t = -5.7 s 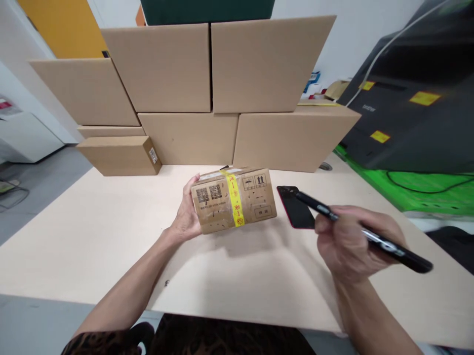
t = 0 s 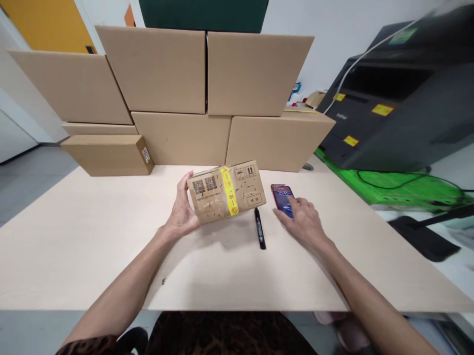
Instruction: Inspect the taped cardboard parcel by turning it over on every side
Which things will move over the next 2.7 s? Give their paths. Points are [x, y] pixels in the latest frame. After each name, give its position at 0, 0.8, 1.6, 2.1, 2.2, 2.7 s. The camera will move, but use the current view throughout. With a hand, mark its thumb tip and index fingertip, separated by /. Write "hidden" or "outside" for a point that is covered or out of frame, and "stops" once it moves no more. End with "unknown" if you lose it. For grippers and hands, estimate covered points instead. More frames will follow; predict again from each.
cardboard parcel with yellow tape: [227, 192] [232, 199] [229, 195] [241, 186] [228, 188] [225, 188]
left hand: [197, 185]/[207, 177] [194, 192]/[208, 183] [203, 214]/[197, 175] [203, 220]/[189, 169] [193, 208]/[169, 161] [203, 209]/[191, 169]
right hand: [274, 208]/[284, 198] [268, 183]/[243, 188] [258, 203]/[247, 191] [262, 204]/[258, 180] [265, 197]/[265, 177] [262, 194]/[252, 183]

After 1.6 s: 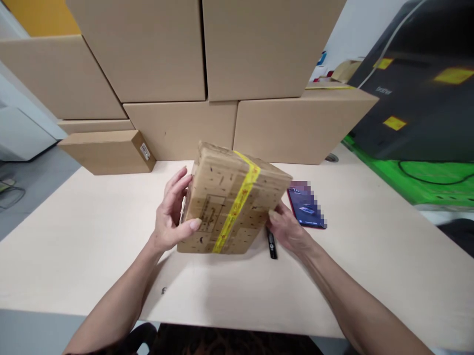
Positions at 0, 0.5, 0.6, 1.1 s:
cardboard parcel with yellow tape: [232, 200] [247, 188] [232, 191] [229, 190]
left hand: [201, 225]/[193, 178] [203, 229]/[186, 170] [190, 216]/[161, 163] [204, 215]/[191, 168]
right hand: [268, 211]/[255, 193] [272, 211]/[268, 178] [277, 202]/[277, 174] [274, 197]/[261, 182]

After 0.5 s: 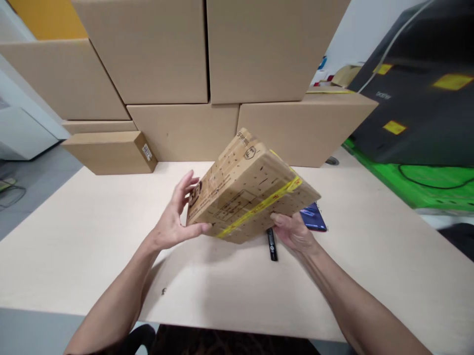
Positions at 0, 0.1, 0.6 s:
cardboard parcel with yellow tape: [248, 189] [232, 192] [230, 191]
left hand: [203, 229]/[187, 171] [191, 216]/[162, 163] [205, 215]/[192, 168]
right hand: [273, 212]/[269, 179] [277, 203]/[277, 176] [274, 198]/[261, 183]

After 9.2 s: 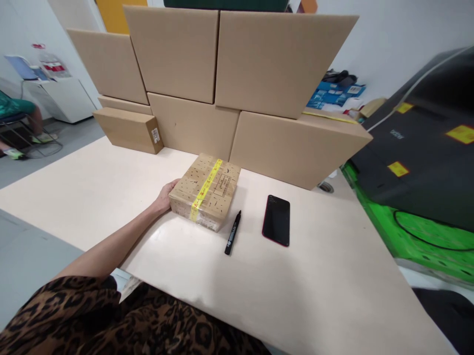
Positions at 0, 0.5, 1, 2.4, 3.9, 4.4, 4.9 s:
white paper tissue: hidden hidden [337, 221] [149, 345] hidden [146, 166] [155, 157]
left hand: [190, 192]/[191, 184] [183, 179]/[188, 183] [174, 184]/[186, 170] unknown

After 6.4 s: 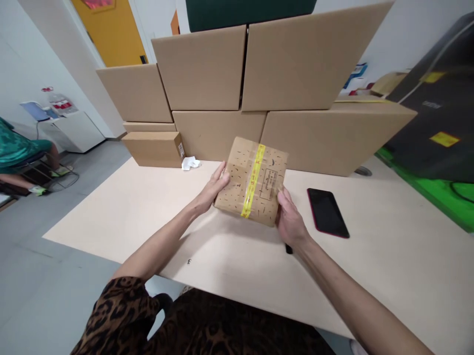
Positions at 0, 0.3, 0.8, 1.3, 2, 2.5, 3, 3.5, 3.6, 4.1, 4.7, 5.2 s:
cardboard parcel with yellow tape: [252, 181] [270, 177] [245, 161] [260, 190] [248, 189] [248, 186] [253, 190] [265, 171] [258, 174] [262, 179] [262, 174] [253, 178]
black marker pen: [289, 248] [289, 248] [302, 227] [306, 210] [313, 186] stops
right hand: [275, 188]/[269, 180] [307, 183]/[291, 179] [285, 213]/[274, 204] [315, 179]/[299, 178] [297, 184]/[268, 188] [295, 184]/[275, 190] [299, 183]/[286, 190] [312, 183]/[293, 181] [315, 182]/[291, 182] [314, 183]/[292, 185] [309, 183]/[291, 182] [303, 189]/[290, 181]

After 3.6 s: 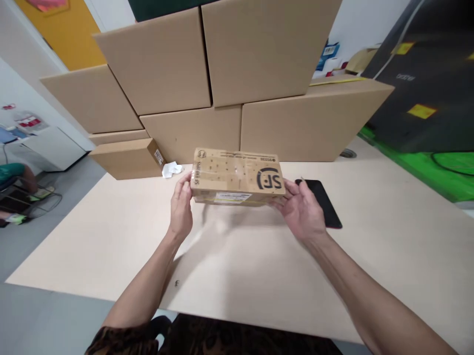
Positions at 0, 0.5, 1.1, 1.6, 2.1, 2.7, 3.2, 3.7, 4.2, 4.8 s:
cardboard parcel with yellow tape: [238, 177] [243, 183] [243, 178] [234, 182] [257, 177] [230, 196] [244, 191] [243, 175] [258, 190] [235, 196]
left hand: [189, 182]/[196, 174] [204, 199]/[198, 176] [210, 196]/[201, 175] [195, 182]/[194, 186] [214, 193]/[218, 190] [194, 198]/[185, 169] [207, 195]/[200, 170] [169, 183]/[203, 171] [209, 196]/[215, 177] [194, 199]/[188, 178]
right hand: [299, 177]/[276, 180] [298, 179]/[277, 183] [293, 180]/[276, 180] [287, 188]/[274, 180] [327, 189]/[329, 162] [286, 183]/[268, 185] [281, 184]/[270, 183] [335, 176]/[301, 182] [305, 174]/[285, 183] [285, 208]/[280, 186]

